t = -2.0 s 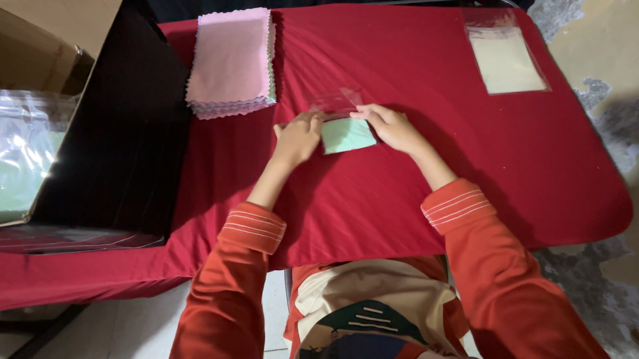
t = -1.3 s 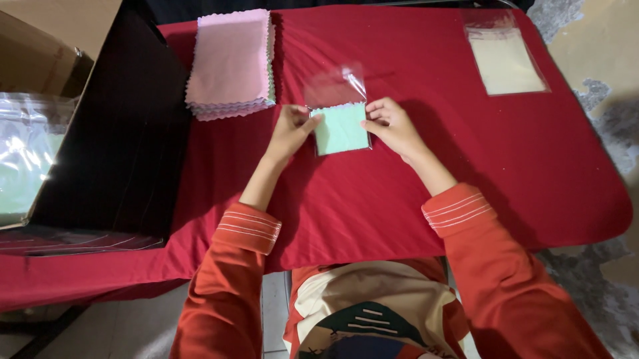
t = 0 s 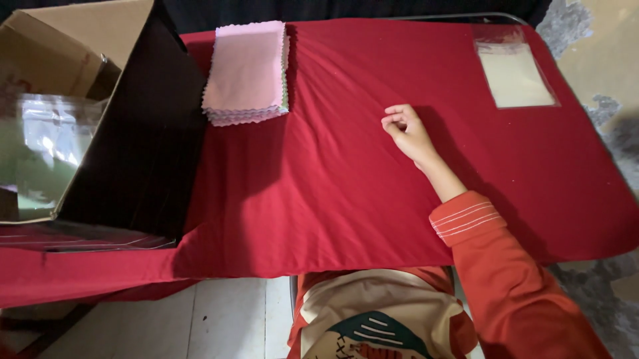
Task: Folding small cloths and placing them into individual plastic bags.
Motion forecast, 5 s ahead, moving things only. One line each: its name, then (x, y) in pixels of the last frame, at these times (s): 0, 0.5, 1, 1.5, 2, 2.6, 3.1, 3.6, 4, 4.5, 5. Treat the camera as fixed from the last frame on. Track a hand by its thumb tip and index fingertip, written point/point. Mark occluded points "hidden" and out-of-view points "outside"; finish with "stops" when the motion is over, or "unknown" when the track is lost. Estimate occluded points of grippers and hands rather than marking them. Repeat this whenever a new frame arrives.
pink and green two-sided cloth: (246, 67) (246, 67) (246, 67) (246, 67) (247, 67) (253, 68) (275, 55) (327, 137) (330, 90) (360, 108) (363, 157)
right hand: (387, 124)/(387, 112) (387, 128)/(386, 113) (385, 129)/(384, 115) (379, 132)/(379, 122) (382, 131)/(381, 118) (383, 127)/(381, 117) (323, 102)/(347, 49) (368, 113)/(353, 94) (388, 95)/(390, 95) (434, 115)/(436, 117) (435, 185)/(431, 183)

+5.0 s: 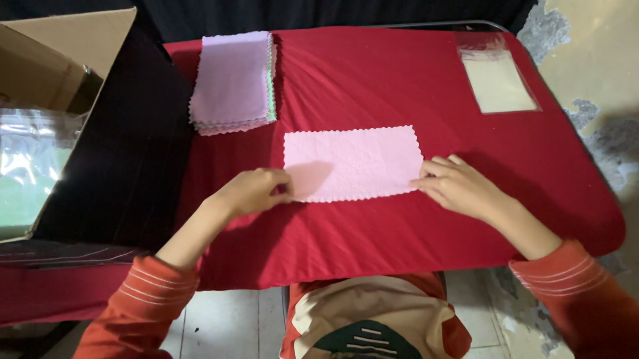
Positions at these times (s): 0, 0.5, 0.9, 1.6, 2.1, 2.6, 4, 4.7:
left hand: (291, 202)/(288, 197) (362, 153)/(344, 133) (356, 162)/(337, 134) (327, 157)/(296, 129) (361, 200)/(343, 158) (319, 192)/(294, 161) (355, 174)/(345, 147) (314, 188)/(296, 159)
right hand: (424, 190)/(420, 188) (357, 164)/(349, 132) (362, 163)/(354, 134) (386, 148)/(405, 123) (360, 186)/(362, 155) (402, 174)/(415, 150) (358, 177)/(355, 147) (406, 168)/(414, 143)

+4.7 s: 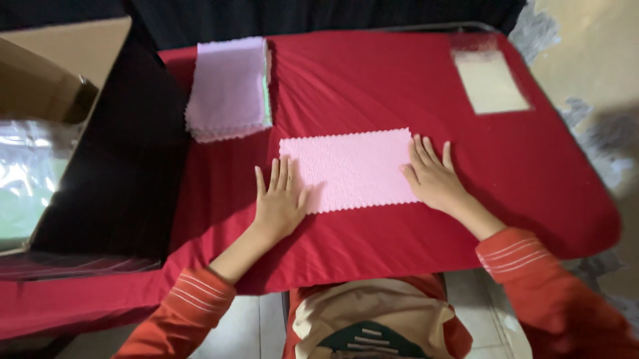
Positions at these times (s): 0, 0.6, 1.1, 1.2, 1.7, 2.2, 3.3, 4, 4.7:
pink and green two-sided cloth: (350, 171) (350, 171) (350, 171) (350, 171) (353, 172) (358, 171) (371, 167) stops
left hand: (312, 191)/(293, 162) (343, 162)/(329, 136) (303, 161)/(290, 137) (287, 152)/(280, 134) (289, 144)/(283, 141) (300, 134)/(295, 117) (344, 130)/(349, 114) (347, 127)/(349, 124) (346, 146)/(336, 132)
right hand: (403, 168)/(410, 143) (358, 154)/(362, 128) (388, 143)/(398, 121) (388, 143)/(401, 120) (293, 202)/(286, 206) (304, 202)/(298, 198) (358, 195)/(357, 194) (353, 187)/(339, 177) (314, 232)/(317, 193)

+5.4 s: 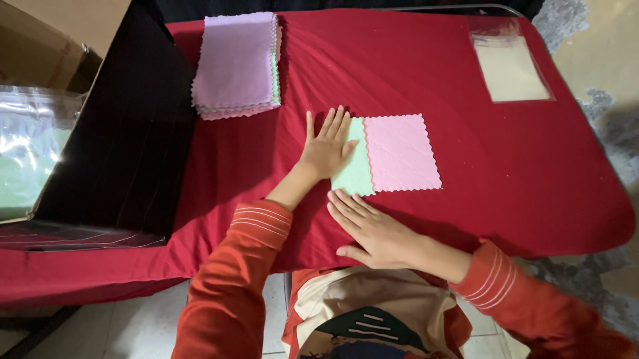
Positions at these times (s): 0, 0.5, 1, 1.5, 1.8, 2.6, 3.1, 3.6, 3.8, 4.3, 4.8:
pink and green two-sided cloth: (383, 154) (383, 154) (383, 154) (383, 154) (383, 154) (380, 154) (359, 156) stops
left hand: (356, 139)/(348, 116) (355, 156)/(341, 130) (363, 160)/(342, 130) (355, 144)/(345, 118) (357, 143)/(343, 117) (362, 165)/(346, 139) (348, 107)/(337, 108) (353, 111)/(353, 124) (347, 119)/(336, 103) (333, 122)/(331, 109) (324, 125)/(323, 114)
right hand: (336, 254)/(325, 207) (375, 146)/(367, 143) (407, 154)/(409, 144) (431, 178)/(437, 166) (433, 180)/(443, 174) (429, 176)/(429, 165) (358, 174)/(357, 168) (353, 164)/(355, 161) (348, 176)/(345, 171) (344, 190)/(340, 188) (339, 192)/(336, 193)

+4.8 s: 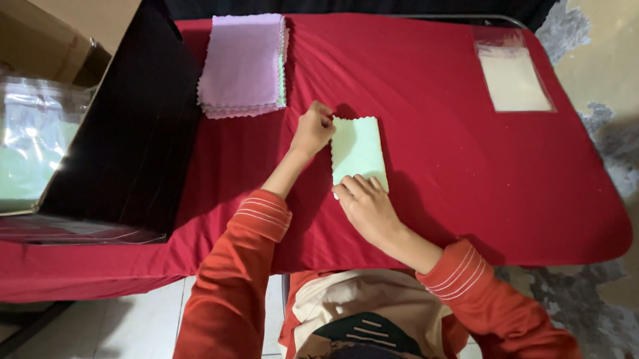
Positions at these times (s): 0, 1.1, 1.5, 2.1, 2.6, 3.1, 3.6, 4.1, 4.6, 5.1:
pink and green two-sided cloth: (358, 157) (358, 160) (358, 160) (358, 160) (358, 160) (358, 160) (358, 160) (358, 160) (358, 158) (358, 176)
left hand: (328, 127)/(328, 116) (381, 132)/(382, 120) (380, 133)/(378, 121) (364, 139)/(357, 117) (362, 147)/(341, 119) (351, 150)/(338, 122) (352, 185)/(346, 154) (338, 204)/(346, 167) (340, 190)/(342, 186) (344, 206)/(340, 207)
right hand: (342, 194)/(339, 195) (358, 159)/(366, 132) (360, 187)/(371, 158) (367, 143)/(364, 115) (365, 149)/(371, 123) (373, 152)/(382, 124) (366, 185)/(369, 152) (389, 195)/(389, 158) (382, 208)/(375, 166) (385, 205)/(363, 193)

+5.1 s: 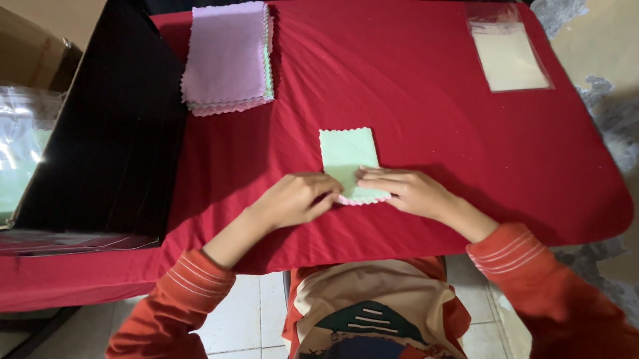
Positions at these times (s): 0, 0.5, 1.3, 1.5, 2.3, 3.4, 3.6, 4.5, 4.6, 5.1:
pink and green two-sided cloth: (351, 166) (349, 157) (349, 151) stops
left hand: (338, 197)/(335, 198) (343, 183)/(340, 169) (331, 137)/(328, 134) (330, 136)/(322, 137) (331, 135)/(321, 134) (365, 163)/(338, 126) (364, 163)/(337, 128) (348, 149)/(337, 124) (343, 148)/(342, 124) (358, 140)/(360, 125)
right hand: (381, 193)/(358, 183) (372, 176)/(361, 170) (361, 141)/(364, 145) (360, 141)/(364, 143) (326, 175)/(330, 137) (342, 179)/(332, 136) (346, 180)/(339, 131) (364, 131)/(353, 117) (372, 124)/(359, 111) (386, 112)/(376, 104)

